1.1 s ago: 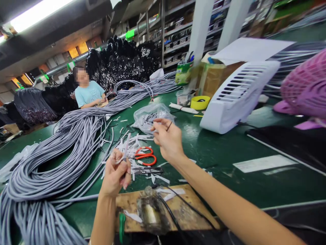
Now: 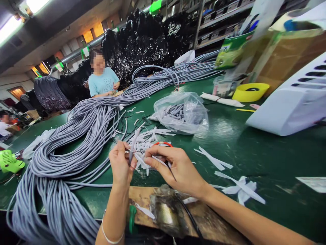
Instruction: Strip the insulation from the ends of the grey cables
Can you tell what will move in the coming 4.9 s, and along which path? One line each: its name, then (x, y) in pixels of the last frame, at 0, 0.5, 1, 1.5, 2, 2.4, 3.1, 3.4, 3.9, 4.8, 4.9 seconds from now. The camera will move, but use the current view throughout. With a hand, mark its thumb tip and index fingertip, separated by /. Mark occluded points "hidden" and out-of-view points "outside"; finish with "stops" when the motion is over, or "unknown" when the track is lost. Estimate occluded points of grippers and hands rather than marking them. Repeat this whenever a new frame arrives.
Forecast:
grey cable: (131, 154) (140, 152) (148, 153) (140, 156) (136, 154) (146, 159) (149, 147) (154, 151) (156, 153) (144, 147) (145, 147)
thin black pick: (171, 171) (173, 156) (193, 139) (165, 169) (161, 151) (167, 153) (184, 158) (190, 158) (192, 167) (176, 159) (175, 159)
left hand: (125, 138)/(127, 149) (148, 152)/(144, 151) (146, 154)/(149, 152) (138, 146)/(143, 159) (132, 144)/(130, 155) (145, 143)/(142, 155) (152, 152)/(154, 145) (155, 151)/(161, 154) (153, 154)/(163, 155) (144, 149)/(148, 146) (144, 150)/(149, 146)
right hand: (144, 157)/(146, 163) (157, 140)/(156, 145) (171, 134)/(186, 125) (153, 154)/(145, 149) (158, 138)/(152, 141) (154, 140)/(154, 144) (159, 144)/(155, 147) (164, 144)/(159, 148) (162, 153)/(182, 167) (159, 148)/(155, 156) (158, 149)/(154, 156)

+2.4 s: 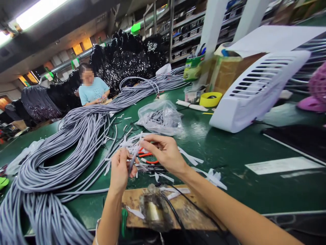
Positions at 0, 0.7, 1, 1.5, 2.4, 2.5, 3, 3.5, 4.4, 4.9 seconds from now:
grey cable: (132, 162) (133, 150) (138, 154) (140, 155) (130, 151) (131, 151) (130, 152) (133, 151) (138, 157) (135, 147)
thin black pick: (150, 155) (161, 157) (165, 157) (166, 164) (155, 159) (155, 160) (154, 160) (153, 160) hidden hidden
left hand: (129, 148)/(129, 158) (135, 155)/(137, 149) (139, 154)/(145, 156) (137, 156)/(145, 157) (130, 153)/(134, 150) (130, 153)/(134, 150) (131, 153)/(135, 150) (134, 152)/(136, 146) (138, 156)/(143, 152) (137, 147)/(143, 150)
right hand: (137, 144)/(138, 147) (141, 147)/(138, 150) (144, 147)/(142, 151) (143, 155)/(159, 166) (141, 151)/(139, 158) (141, 151)/(139, 159) (141, 152)/(139, 159) (138, 150)/(143, 163) (211, 95)/(197, 126) (141, 141)/(140, 145)

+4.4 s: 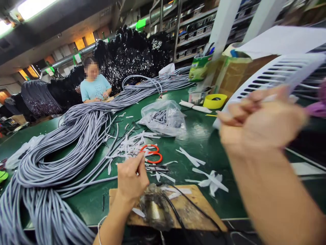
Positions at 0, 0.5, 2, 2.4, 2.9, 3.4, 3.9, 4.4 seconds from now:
grey cable: (140, 157) (137, 146) (130, 143) (127, 142) (131, 144) (134, 151) (135, 151) (144, 152)
black thread snips: (155, 169) (155, 169) (155, 169) (155, 169) (145, 154) (145, 148) (155, 148) (161, 152)
white cable wrapping strip: hidden hidden hidden hidden hidden (154, 145) (124, 169) (134, 212)
left hand: (140, 155)/(145, 151) (139, 146)/(145, 149) (132, 145)/(132, 139) (132, 143)/(130, 137) (134, 142)/(134, 149) (137, 151)/(135, 158) (139, 151)/(137, 157) (152, 153)/(149, 144)
right hand: (224, 95)/(205, 127) (144, 140)/(142, 144) (149, 146)/(152, 154) (156, 159)/(154, 158) (153, 155)/(145, 155) (142, 152)/(141, 148) (144, 149)/(141, 150) (148, 148)/(153, 158)

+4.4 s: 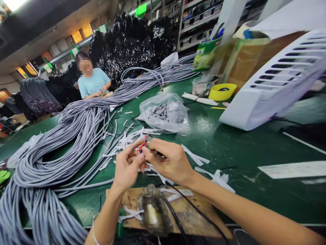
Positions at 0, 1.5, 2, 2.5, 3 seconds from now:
grey cable: (141, 152) (136, 153) (129, 149) (123, 142) (130, 145)
orange-handled scissors: (146, 154) (146, 154) (147, 154) (147, 136) (149, 149)
black thread snips: (158, 154) (156, 139) hidden hidden hidden
left hand: (149, 154)/(147, 143) (139, 150)/(133, 148) (137, 151)/(134, 149) (125, 145)/(126, 144) (128, 148)/(133, 146)
right hand: (144, 148)/(151, 159) (143, 141)/(146, 148) (156, 158)/(150, 155) (146, 141)/(143, 140) (141, 147)/(144, 146)

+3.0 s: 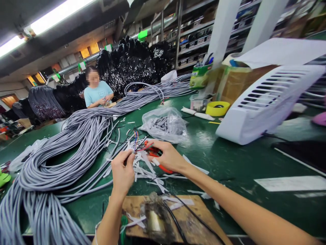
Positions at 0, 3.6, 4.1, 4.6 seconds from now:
grey cable: (133, 153) (156, 188) stops
orange-handled scissors: (153, 156) (156, 165) (156, 165) (160, 165)
right hand: (145, 154)/(148, 154) (153, 163)/(157, 163) (153, 164)/(157, 163) unknown

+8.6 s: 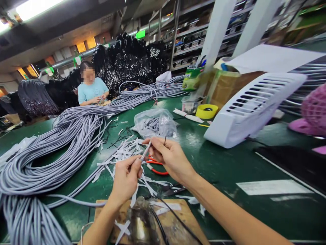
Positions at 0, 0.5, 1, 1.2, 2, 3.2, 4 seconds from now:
grey cable: (144, 154) (143, 157) (135, 150) (130, 147) (134, 151) (129, 148) (133, 154)
left hand: (143, 157)/(149, 161) (144, 156)/(151, 162) (139, 156)/(141, 152) (130, 152)/(134, 150) (134, 156)/(136, 151) (130, 154)/(134, 156) (133, 156)/(133, 154)
right hand: (149, 138)/(142, 145) (143, 145)/(142, 151) (145, 143)/(143, 142) (142, 150)/(140, 153) (143, 151)/(141, 156) (133, 175)/(128, 183) (140, 154)/(139, 159)

